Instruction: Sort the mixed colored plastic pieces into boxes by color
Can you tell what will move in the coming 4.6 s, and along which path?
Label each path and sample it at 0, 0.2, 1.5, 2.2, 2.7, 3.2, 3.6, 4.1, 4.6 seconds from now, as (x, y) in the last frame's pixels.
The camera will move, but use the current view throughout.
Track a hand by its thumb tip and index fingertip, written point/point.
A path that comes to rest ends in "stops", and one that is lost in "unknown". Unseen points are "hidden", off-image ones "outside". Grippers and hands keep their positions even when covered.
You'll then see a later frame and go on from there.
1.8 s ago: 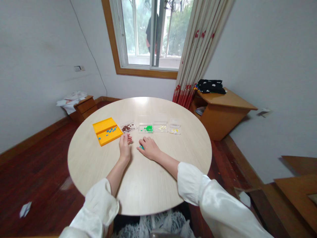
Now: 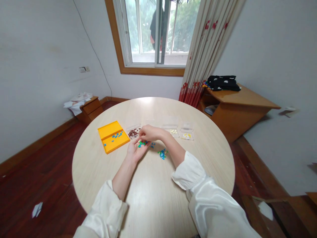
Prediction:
handful of green and blue plastic pieces: (142, 143) (140, 142) (137, 141) (124, 138) (115, 138) (114, 140) (116, 141) (127, 141) (135, 143)
left hand: (141, 137)/(143, 133) (140, 137)/(144, 132) (140, 135)/(140, 132) (126, 135)/(127, 128) (113, 134)/(113, 131) (110, 135)/(112, 131) (110, 133)/(114, 135) (127, 134)/(128, 134) (133, 135)/(142, 134)
right hand: (144, 138)/(142, 142) (146, 133)/(143, 137) (142, 134)/(138, 134) (141, 131)/(139, 132) (143, 129)/(140, 130) (157, 144)/(153, 144) (155, 149)/(151, 145) (155, 147)/(151, 145) (143, 134)/(139, 136)

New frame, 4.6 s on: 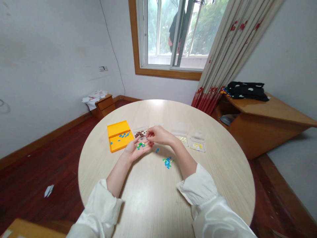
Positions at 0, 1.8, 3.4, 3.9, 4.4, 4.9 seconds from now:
left hand: (140, 137)/(149, 138) (174, 131)/(165, 140) (146, 126)/(142, 121) (140, 120)/(136, 123) (136, 119)/(130, 121) (123, 121)/(116, 124)
right hand: (150, 138)/(146, 140) (198, 122)/(195, 125) (161, 150)/(156, 149) stops

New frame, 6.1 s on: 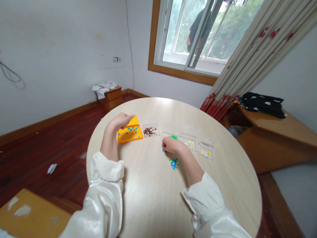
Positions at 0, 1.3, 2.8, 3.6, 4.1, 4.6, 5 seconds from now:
handful of green and blue plastic pieces: hidden (153, 121) (117, 101) (131, 102) (143, 106) (151, 110) (152, 110)
small blue plastic piece: (163, 149) (178, 121) hidden hidden hidden hidden hidden
left hand: (135, 118)/(127, 118) (158, 111)/(157, 114) (114, 90)/(115, 105) (133, 98)/(127, 106) (145, 101)/(138, 109) (153, 109)/(146, 114) (155, 108)/(146, 114)
right hand: (167, 149)/(164, 149) (175, 121)/(177, 122) (135, 124)/(136, 126) (170, 169)/(177, 157) (171, 158)/(173, 158) (176, 158)/(174, 156) (186, 148)/(185, 154)

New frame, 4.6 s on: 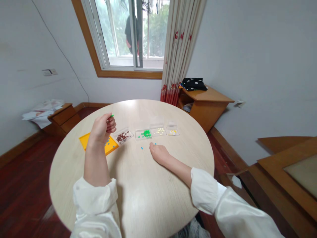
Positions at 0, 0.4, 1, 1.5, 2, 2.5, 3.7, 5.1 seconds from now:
handful of green and blue plastic pieces: (111, 117) (112, 117) (114, 117) hidden hidden hidden (120, 124) (116, 126)
handful of mixed blue, yellow and green plastic pieces: hidden hidden (167, 144) (165, 143) hidden hidden (157, 120) (163, 119)
left hand: (113, 115)/(108, 122) (114, 114)/(107, 122) (117, 113)/(110, 122) (128, 126)/(126, 130) (130, 128)/(128, 131) (134, 126)/(132, 127) (124, 121)/(126, 116) (120, 119)/(119, 112)
right hand: (153, 148)/(152, 148) (157, 136)/(158, 142) (163, 136)/(165, 139) (159, 138)/(158, 135) (156, 131)/(156, 133) (147, 119)/(148, 126) (152, 119)/(147, 112) (157, 110)/(156, 108)

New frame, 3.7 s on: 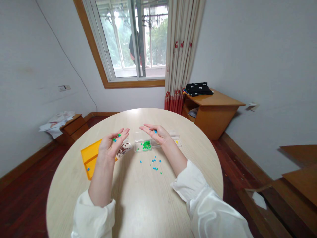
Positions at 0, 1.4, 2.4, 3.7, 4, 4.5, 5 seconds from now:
handful of green and blue plastic pieces: (116, 138) (112, 140) hidden (76, 148) (75, 148) (92, 142) (91, 140)
handful of mixed blue, yellow and green plastic pieces: (155, 132) (160, 131) hidden hidden hidden (135, 140) (152, 131)
left hand: (120, 135)/(123, 129) (116, 132)/(116, 126) (131, 140)/(129, 139) (79, 143)/(71, 140) (79, 141)/(71, 136) (94, 136)/(86, 127) (89, 131)/(83, 132)
right hand: (149, 131)/(144, 124) (154, 121)/(153, 120) (157, 123)/(159, 125) (115, 135)/(115, 136) (106, 143)/(105, 149) (131, 136)/(127, 131) (148, 122)/(149, 123)

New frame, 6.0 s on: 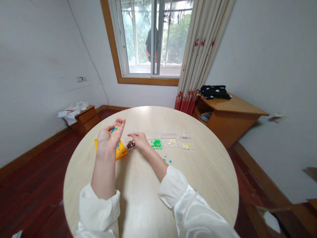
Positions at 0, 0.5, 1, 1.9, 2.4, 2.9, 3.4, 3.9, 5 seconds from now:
handful of mixed blue, yellow and green plastic pieces: (159, 130) (156, 131) (158, 130) hidden hidden hidden (178, 123) hidden hidden
left hand: (116, 126)/(114, 118) (105, 125)/(106, 122) (108, 128)/(105, 120) (106, 125)/(104, 119) (106, 125)/(103, 120) (106, 125)/(103, 120) (110, 121)/(112, 118) (112, 115)/(108, 129) (98, 121)/(96, 130)
right hand: (130, 134)/(128, 136) (153, 127)/(150, 122) (152, 128)/(149, 121) (173, 133)/(172, 133) (170, 134)/(171, 134) (184, 118)/(180, 116) (177, 123)/(175, 115) (175, 118)/(174, 113) (163, 120)/(163, 121)

